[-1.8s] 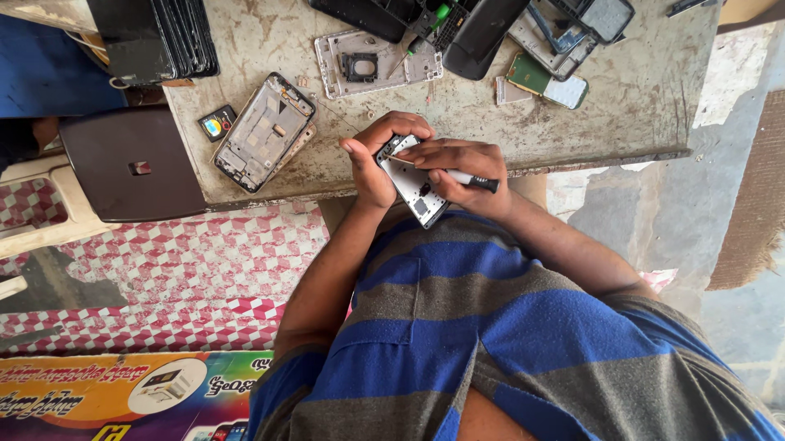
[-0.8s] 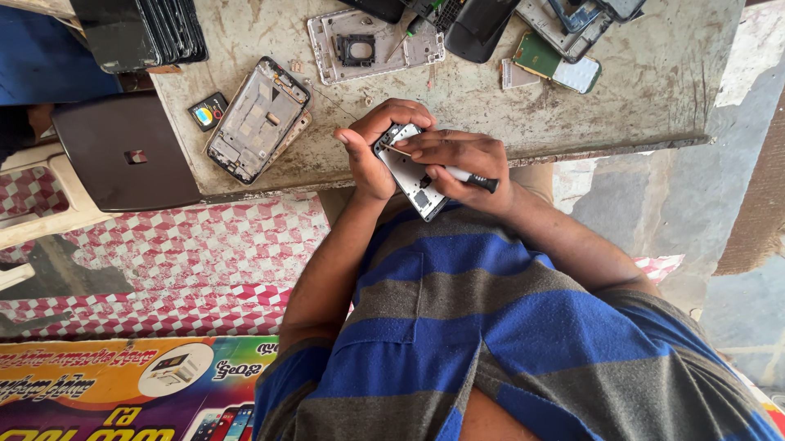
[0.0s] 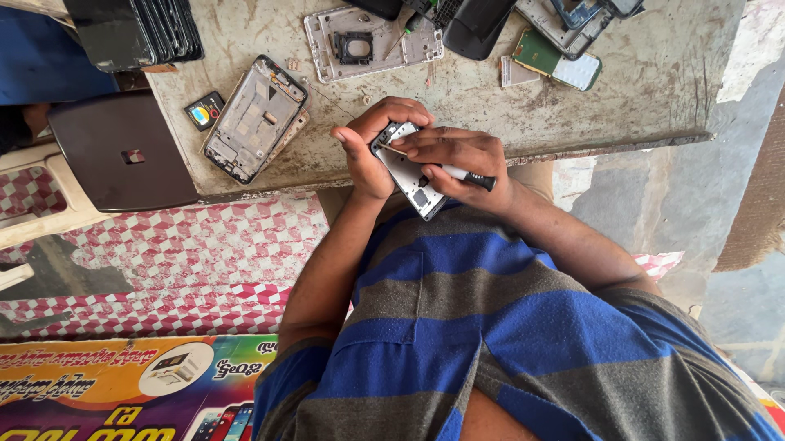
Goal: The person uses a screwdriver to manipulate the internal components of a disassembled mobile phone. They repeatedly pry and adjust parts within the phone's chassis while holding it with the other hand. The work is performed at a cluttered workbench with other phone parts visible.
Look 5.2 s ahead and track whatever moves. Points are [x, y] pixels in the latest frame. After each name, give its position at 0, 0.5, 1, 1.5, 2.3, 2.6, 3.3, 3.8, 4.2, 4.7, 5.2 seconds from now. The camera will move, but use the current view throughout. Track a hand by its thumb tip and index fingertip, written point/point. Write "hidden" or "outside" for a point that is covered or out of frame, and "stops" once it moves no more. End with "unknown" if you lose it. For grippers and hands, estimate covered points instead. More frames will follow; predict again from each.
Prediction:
black and white screwdriver: [444, 168] [449, 164] [451, 161] [451, 160] [452, 161] [451, 163] [450, 164] [451, 163] [454, 154] [453, 156] [451, 161]
right hand: [423, 168]/[417, 157] [428, 163]/[424, 153] [432, 161]/[426, 152] [431, 159]/[422, 150] [434, 163]/[425, 154] [433, 165]/[426, 157] [429, 166]/[423, 159] [433, 165]/[424, 158] [440, 153]/[430, 147] [436, 157]/[428, 150] [433, 163]/[424, 155]

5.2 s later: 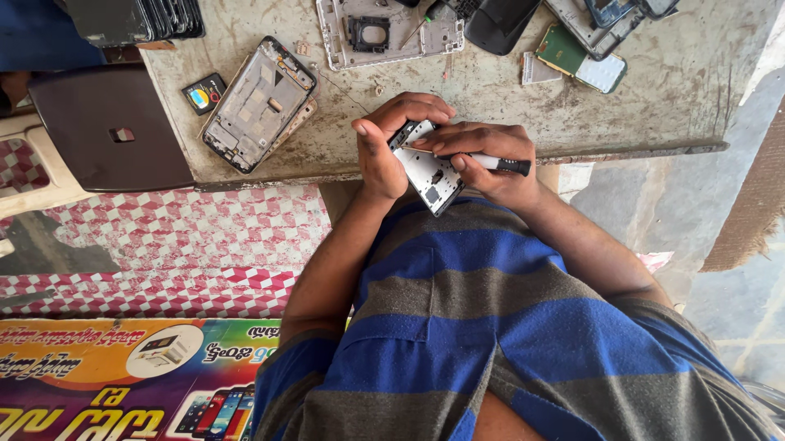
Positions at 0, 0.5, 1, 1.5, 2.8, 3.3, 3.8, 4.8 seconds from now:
black and white screwdriver: [471, 159] [470, 158] [468, 160] [466, 159] [456, 168] [489, 154] [447, 123] [630, 167]
left hand: [351, 130]/[438, 125] [351, 129]/[437, 126] [350, 128]/[436, 126] [349, 130]/[436, 125] [340, 131]/[431, 122] [339, 122]/[428, 81] [344, 134]/[418, 72] [351, 99]/[413, 66]
right hand: [452, 161]/[442, 151] [454, 160]/[444, 153] [450, 162]/[440, 153] [447, 162]/[438, 154] [436, 170]/[428, 150] [472, 191]/[452, 148] [399, 156]/[409, 142] [591, 161]/[606, 162]

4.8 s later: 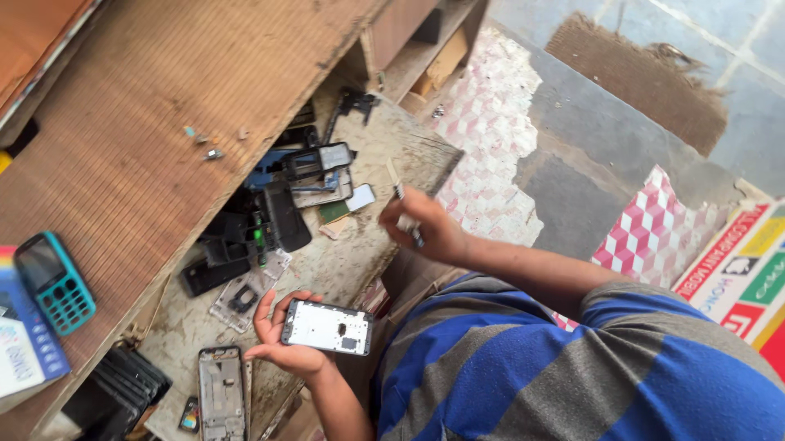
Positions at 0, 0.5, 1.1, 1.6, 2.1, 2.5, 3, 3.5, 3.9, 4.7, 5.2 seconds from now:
black phone chassis with silver plate: [328, 327] [319, 315] [307, 299] [281, 306] [291, 310] [284, 319] [284, 309] [284, 319] stops
black and white screwdriver: [405, 206] [534, 146] [342, 234] [305, 273] [312, 256] [301, 265] [308, 314] [305, 302] stops
left hand: [244, 357]/[270, 291] [237, 333]/[267, 284] [256, 293]/[260, 283] [234, 320]/[238, 287] [240, 366]/[244, 308] [278, 339]/[230, 314] [281, 316]/[257, 298] [273, 323]/[249, 302] stops
right hand: [388, 225]/[388, 221] [500, 147]/[507, 129] [337, 273]/[317, 244] [310, 316]/[283, 288] [310, 292]/[298, 276] [291, 287]/[286, 278] [297, 322]/[283, 312] [291, 310]/[276, 303] stops

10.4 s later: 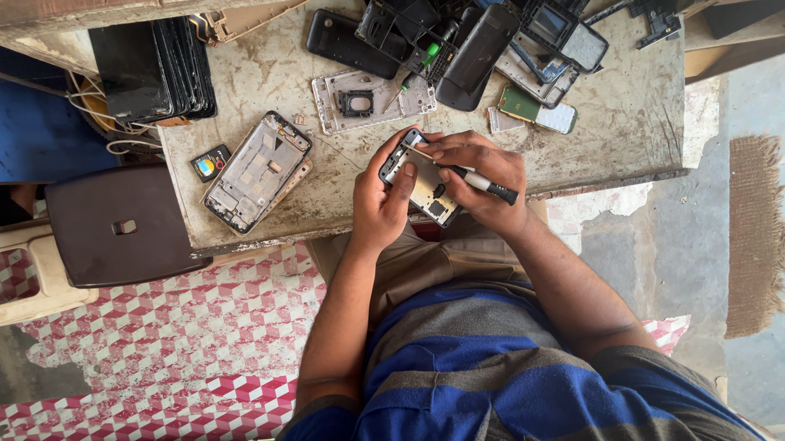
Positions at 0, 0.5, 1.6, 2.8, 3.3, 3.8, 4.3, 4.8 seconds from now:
black phone chassis with silver plate: [422, 178] [422, 177] [420, 182] [421, 180] [420, 175] [400, 155] [399, 151] [404, 157]
black and white screwdriver: [467, 176] [473, 172] [467, 179] [469, 176] [500, 178] [521, 232] [509, 240] [498, 252]
left hand: [412, 167]/[408, 130] [411, 165]/[409, 129] [411, 166]/[408, 130] [410, 166]/[406, 129] [405, 159]/[404, 126] [378, 141]/[368, 109] [377, 137]/[368, 106] [388, 136]/[385, 101]
right hand: [441, 169]/[442, 158] [444, 167]/[448, 158] [440, 172]/[442, 161] [441, 168]/[443, 157] [475, 171]/[479, 164] [507, 210]/[506, 200] [497, 221]/[500, 215] [473, 262]/[478, 231]

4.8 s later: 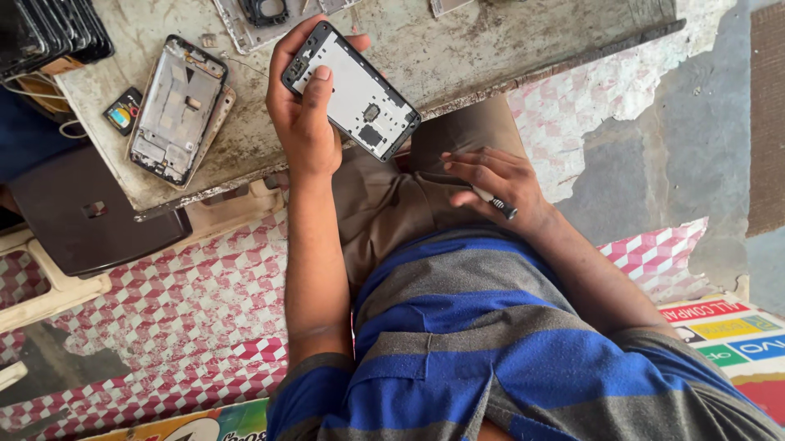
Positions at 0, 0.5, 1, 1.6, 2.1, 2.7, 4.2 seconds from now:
black phone chassis with silver plate: [351, 92] [340, 117] [368, 125] [392, 101] [356, 49] [319, 105] [304, 119]
black and white screwdriver: [478, 190] [480, 192] [487, 90] [493, 46] [491, 43] [440, 113] [421, 146]
left hand: [324, 67]/[317, 26] [247, 99]/[324, 35] [271, 107]/[372, 44] [305, 102]/[383, 51] [312, 142]/[340, 68] [321, 98]/[319, 82] [295, 113]/[308, 89]
right hand: [453, 204]/[454, 169] [452, 201]/[452, 175] [437, 90]/[446, 80] [429, 57]/[450, 40] [429, 66]/[446, 41] [472, 110]/[406, 96] [392, 135]/[375, 124]

